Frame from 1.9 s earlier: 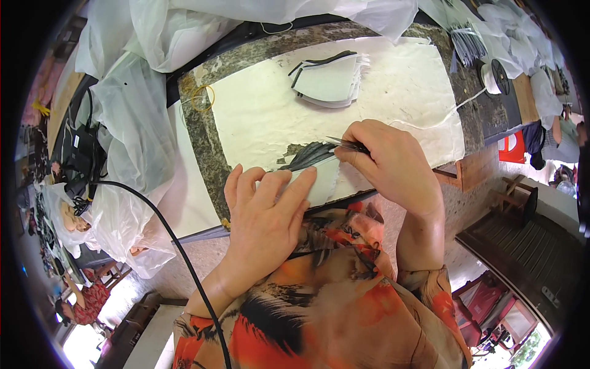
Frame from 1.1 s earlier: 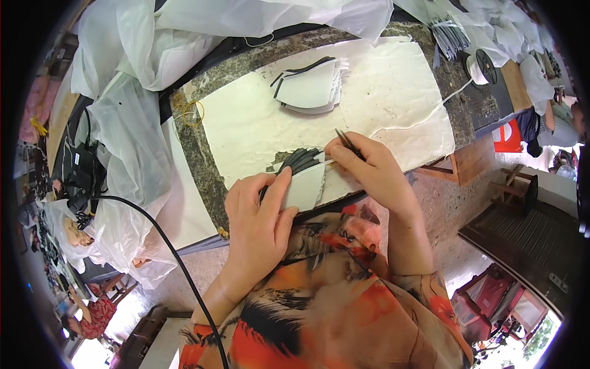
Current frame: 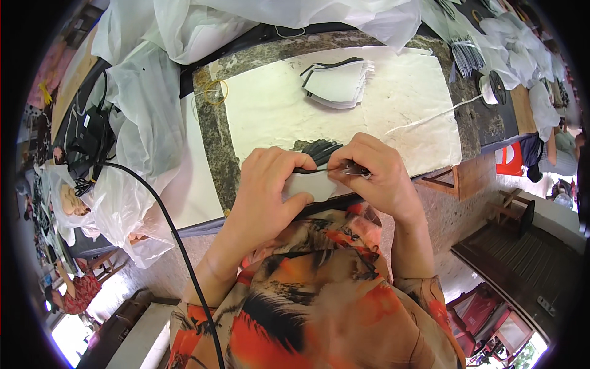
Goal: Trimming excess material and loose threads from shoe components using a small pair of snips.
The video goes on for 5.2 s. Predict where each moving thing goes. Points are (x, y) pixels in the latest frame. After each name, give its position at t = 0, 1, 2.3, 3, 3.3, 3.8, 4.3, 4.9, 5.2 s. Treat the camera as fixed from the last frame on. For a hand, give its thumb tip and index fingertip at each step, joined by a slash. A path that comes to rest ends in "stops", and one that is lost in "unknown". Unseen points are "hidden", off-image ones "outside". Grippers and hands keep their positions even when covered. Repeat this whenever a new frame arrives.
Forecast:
small black thread snips: (353, 169) hidden hidden (353, 142) (355, 139) (365, 147) (395, 78) (349, 196) (331, 217)
grey shoe piece with black trim: (310, 186) (286, 202) (303, 198) (302, 194) (304, 196) (313, 190) (337, 98) (335, 81) (335, 81)
thin white tape strip: (424, 121) (424, 115) (430, 115) (431, 113) (429, 112) (430, 101) (468, 98) (432, 116) (416, 133)
left hand: (305, 197)/(306, 169) (292, 186)/(300, 176) (302, 183)/(307, 170) (295, 182)/(302, 167) (301, 180)/(308, 166) (314, 181)/(314, 173) (285, 145)/(283, 121) (297, 175)/(304, 149) (313, 183)/(319, 172)
right hand: (341, 174)/(334, 163) (349, 169)/(334, 149) (340, 148)/(334, 178) (334, 147)/(330, 163) (326, 150)/(326, 157) (334, 159)/(336, 159) (371, 76)/(366, 84) (334, 196)/(318, 184) (325, 216)/(316, 206)

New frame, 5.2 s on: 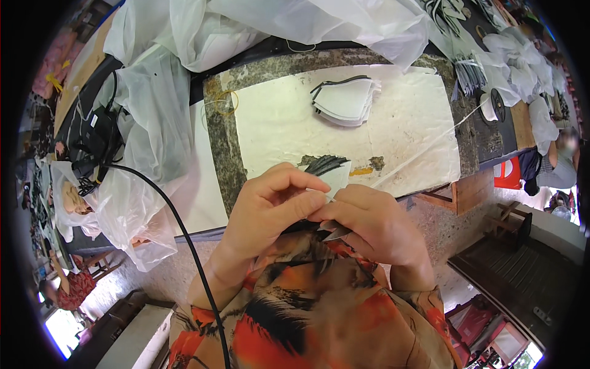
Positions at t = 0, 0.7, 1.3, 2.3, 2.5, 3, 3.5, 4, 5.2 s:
small black thread snips: (336, 230) (338, 228) (323, 178) (342, 174) (344, 172) (343, 165) (349, 152) (357, 151) (362, 171)
grey shoe piece with black trim: (334, 180) (334, 180) (334, 180) (334, 180) (334, 180) (334, 180) (334, 180) (334, 180) (324, 190)
thin white tape strip: (419, 153) (413, 162) (409, 143) (418, 140) (418, 137) (417, 136) (427, 134) (432, 136) (427, 138)
left hand: (320, 197)/(326, 187) (292, 217)/(292, 202) (300, 214)/(301, 195) (302, 206)/(301, 197) (304, 206)/(304, 195) (303, 204)/(310, 183) (303, 206)/(319, 178) (306, 206)/(325, 175) (298, 206)/(313, 167)
right hand: (330, 229)/(322, 220) (313, 242)/(311, 234) (314, 182)/(321, 178) (329, 176)/(337, 171) (335, 175)/(342, 170) (337, 169)/(344, 162) (343, 158)/(355, 154) (347, 156)/(360, 155) (339, 181)/(348, 169)

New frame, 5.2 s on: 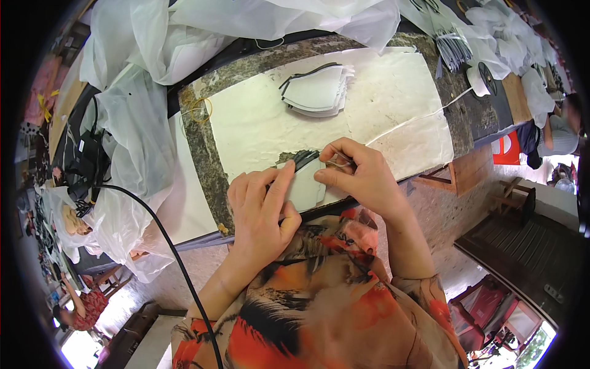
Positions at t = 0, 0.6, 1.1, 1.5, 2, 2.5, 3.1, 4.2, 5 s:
small black thread snips: (344, 162) (351, 164) (341, 173) (329, 173) (314, 173) (315, 167) hidden (331, 168) (349, 153)
grey shoe piece with black trim: (305, 186) (305, 186) (294, 205) (270, 217) (281, 215) (282, 215) (285, 209) (294, 214) (314, 211)
left hand: (282, 205)/(290, 164) (286, 206)/(291, 163) (298, 187)/(294, 178) (279, 190)/(281, 192) (283, 184)/(290, 177) (283, 183)/(287, 176) (286, 181)/(289, 173) (300, 187)/(295, 154) (295, 225)/(290, 220)
right hand: (320, 175)/(330, 162) (321, 186)/(324, 160) (314, 185)/(315, 160) (320, 188)/(312, 174) (315, 182)/(312, 171) (311, 175)/(312, 169) (306, 156)/(313, 192) (311, 179)/(311, 179) (321, 169)/(318, 168)

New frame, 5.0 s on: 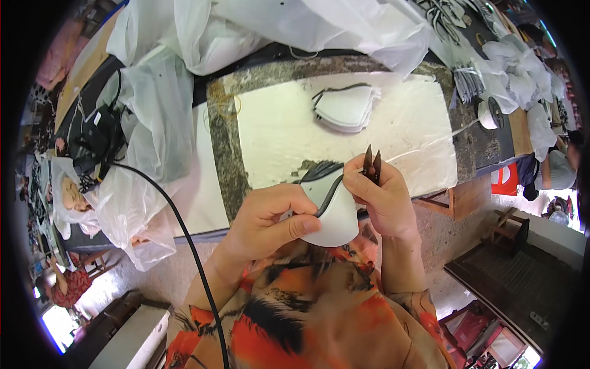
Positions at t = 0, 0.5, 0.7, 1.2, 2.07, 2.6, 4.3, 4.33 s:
small black thread snips: (372, 167) (394, 92) (399, 102) (311, 245) (345, 224) (325, 188) (345, 165) (345, 165)
grey shoe piece with black trim: (333, 217) (344, 107) stops
thin white tape strip: (429, 144) (459, 143) (454, 147) (415, 165) (415, 166) (417, 156) (426, 164) (426, 164)
left hand: (318, 227)/(313, 222) (302, 188)/(302, 170) (306, 203)/(307, 178) (314, 208)/(319, 201) (292, 214)/(293, 220) (303, 222)/(309, 201) (308, 216)/(313, 183) (308, 215)/(314, 182)
right hand: (345, 178)/(341, 178) (371, 88)/(367, 96) (380, 92)/(383, 92) (317, 239)/(309, 232) (325, 229)/(326, 222) (315, 190)/(320, 190) (342, 171)/(347, 162) (342, 171)/(347, 162)

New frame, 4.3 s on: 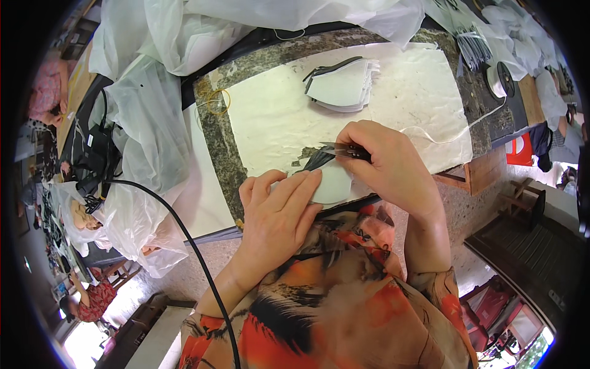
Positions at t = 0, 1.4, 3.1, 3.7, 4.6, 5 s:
small black thread snips: (348, 150) (363, 141) (390, 155) (358, 167) (333, 173) (340, 165)
grey shoe piece with black trim: (328, 183) (328, 183) (334, 193) (297, 220) (298, 226) (302, 217)
thin white tape strip: (438, 142) (448, 146) (451, 139) (441, 140) (436, 123) (440, 119)
left hand: (314, 208)/(316, 173) (312, 203)/(329, 165) (296, 196)/(307, 191) (310, 193)/(305, 195) (308, 191)/(316, 182) (310, 180)/(317, 172)
right hand: (346, 157)/(350, 146) (358, 147)/(362, 142) (355, 168)/(358, 161) (338, 182)/(331, 169) (334, 179)/(325, 168) (326, 167)/(330, 168)

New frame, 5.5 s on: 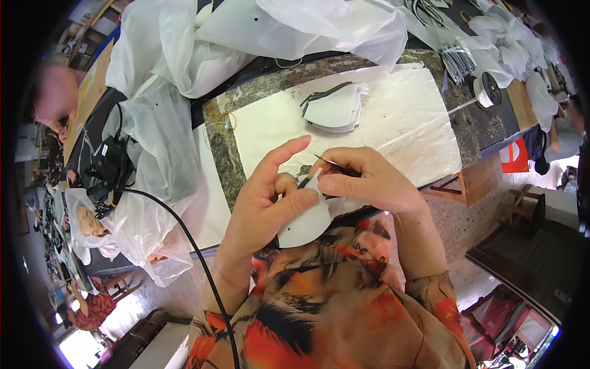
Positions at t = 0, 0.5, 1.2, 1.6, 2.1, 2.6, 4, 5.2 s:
small black thread snips: (341, 168) (371, 149) (381, 90) (366, 177) (348, 194) (335, 230) (327, 191) (353, 182)
grey shoe piece with black trim: (303, 217) (321, 196) (333, 110) stops
thin white tape strip: (422, 125) (432, 119) (456, 113) (419, 127) (419, 132) (408, 159) (404, 144) (413, 132)
left hand: (310, 190)/(315, 169) (310, 188)/(316, 161) (308, 230)/(312, 193) (308, 226)/(309, 196) (305, 205)/(299, 176) (304, 229)/(305, 225) (303, 221)/(303, 209) (304, 217)/(315, 197)
right hand: (320, 178)/(325, 186) (341, 157)/(342, 165) (362, 90)/(367, 91) (350, 183)/(348, 163) (339, 196)/(338, 181) (323, 235)/(318, 220) (317, 194)/(324, 190) (350, 184)/(354, 181)

